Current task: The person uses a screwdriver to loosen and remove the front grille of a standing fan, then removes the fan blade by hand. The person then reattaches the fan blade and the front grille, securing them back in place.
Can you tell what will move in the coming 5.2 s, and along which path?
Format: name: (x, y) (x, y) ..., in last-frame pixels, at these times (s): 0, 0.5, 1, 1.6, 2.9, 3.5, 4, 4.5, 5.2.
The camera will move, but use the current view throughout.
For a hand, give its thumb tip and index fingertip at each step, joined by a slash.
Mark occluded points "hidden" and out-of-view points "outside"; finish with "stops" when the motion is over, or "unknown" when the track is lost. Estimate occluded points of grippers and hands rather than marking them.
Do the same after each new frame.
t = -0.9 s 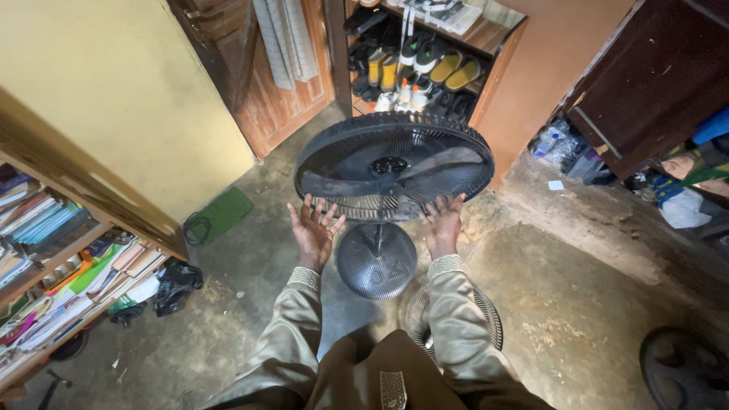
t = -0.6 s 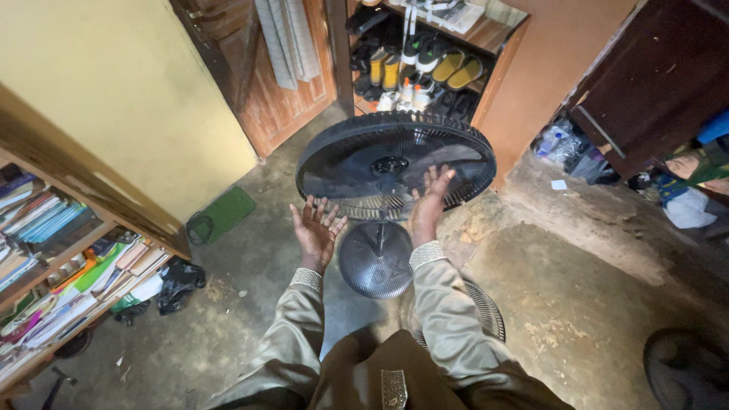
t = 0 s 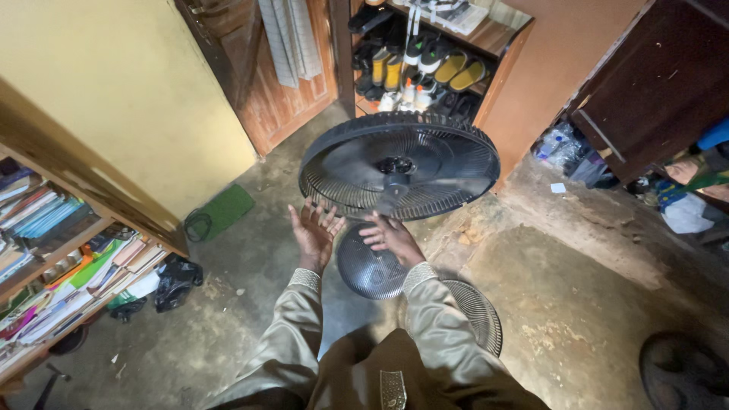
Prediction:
black three-blade fan propeller: (395, 183) (396, 186) (394, 187) (389, 181) (393, 187) (389, 189) (390, 192) (390, 194) (390, 202)
left hand: (289, 208)/(311, 197) (302, 202)/(323, 192) (298, 198)/(321, 189) (280, 209)/(299, 203) (356, 191)/(373, 193) (361, 193)/(377, 197) (365, 197)/(381, 198) (365, 200)/(378, 201) (364, 206)/(378, 206)
right hand: (378, 211)/(365, 218) (447, 206)/(444, 207) (481, 191)/(461, 182) (388, 177)/(364, 175) (405, 188)/(415, 178) (404, 191)/(408, 185) (402, 197)/(404, 188) (402, 200)/(405, 190) (402, 205)/(406, 194)

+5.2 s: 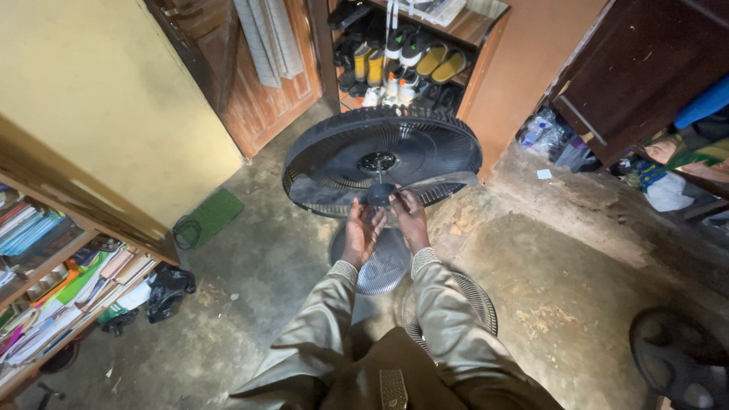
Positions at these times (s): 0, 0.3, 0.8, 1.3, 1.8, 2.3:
black three-blade fan propeller: (379, 195) (379, 208) (412, 226) (512, 280) (495, 328) (420, 335)
left hand: (353, 200)/(367, 200) (353, 215)/(369, 211) (386, 231)/(396, 227) (480, 259)/(490, 268) (475, 300)/(478, 307) (409, 315)/(410, 323)
right hand: (391, 197)/(394, 186) (390, 210)/(394, 199) (424, 234)/(428, 223) (524, 295)/(523, 289) (501, 343)/(505, 338) (425, 346)/(428, 344)

